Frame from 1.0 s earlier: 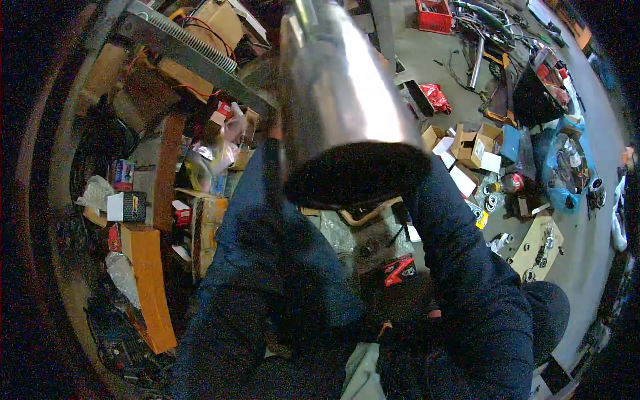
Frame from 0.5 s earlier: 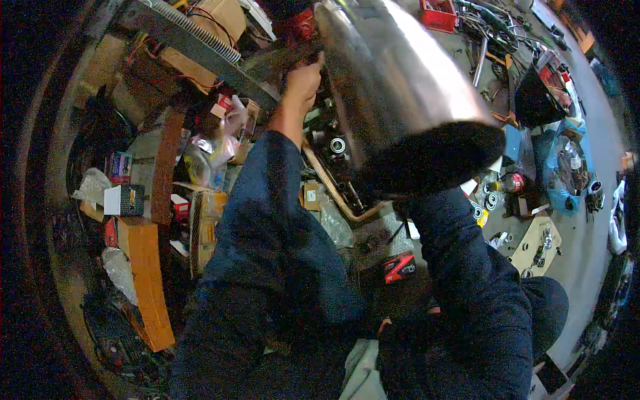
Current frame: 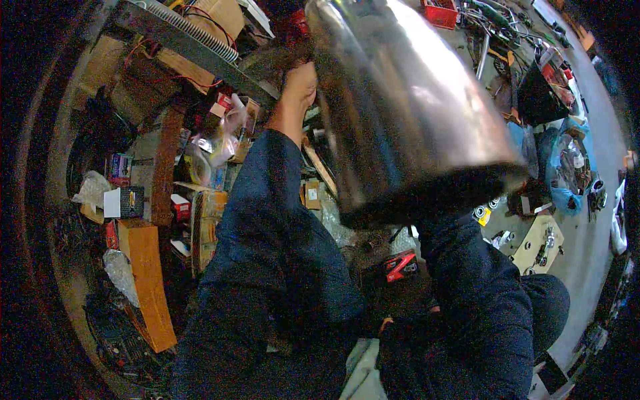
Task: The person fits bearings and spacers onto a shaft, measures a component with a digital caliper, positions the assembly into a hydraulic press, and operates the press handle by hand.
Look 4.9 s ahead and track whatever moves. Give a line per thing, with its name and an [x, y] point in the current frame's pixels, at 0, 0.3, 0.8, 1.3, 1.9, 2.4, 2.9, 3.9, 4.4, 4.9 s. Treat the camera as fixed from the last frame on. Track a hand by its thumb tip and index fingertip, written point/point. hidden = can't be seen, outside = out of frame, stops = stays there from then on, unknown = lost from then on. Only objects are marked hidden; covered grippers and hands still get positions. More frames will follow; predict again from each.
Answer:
steel press handle: [390, 85] [390, 85] [390, 85] [390, 85] [447, 12] outside outside [386, 81] [404, 77] [441, 20]
left hand: [319, 51]/[323, 49] [318, 49]/[325, 49] [316, 48]/[321, 47] [326, 56]/[322, 65] [334, 47]/[327, 44] [343, 55]/[336, 50] [341, 54]/[335, 57] [338, 65]/[336, 56] [333, 54]/[331, 46] [336, 68]/[337, 64]

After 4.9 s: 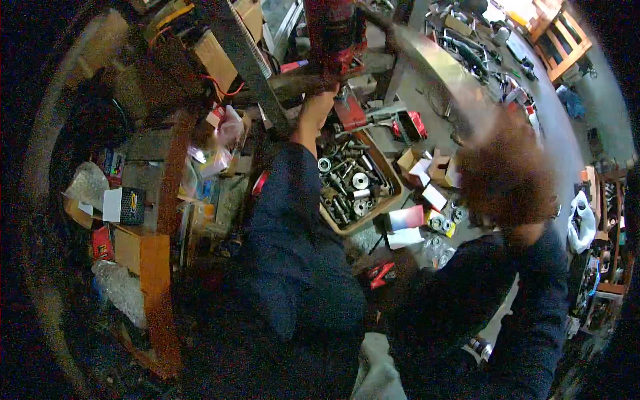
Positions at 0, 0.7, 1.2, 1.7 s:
steel press handle: [447, 78] [396, 117] stops
right hand: [463, 129]/[454, 98] [402, 199]/[407, 171] [403, 189]/[406, 168] [399, 183]/[404, 164]

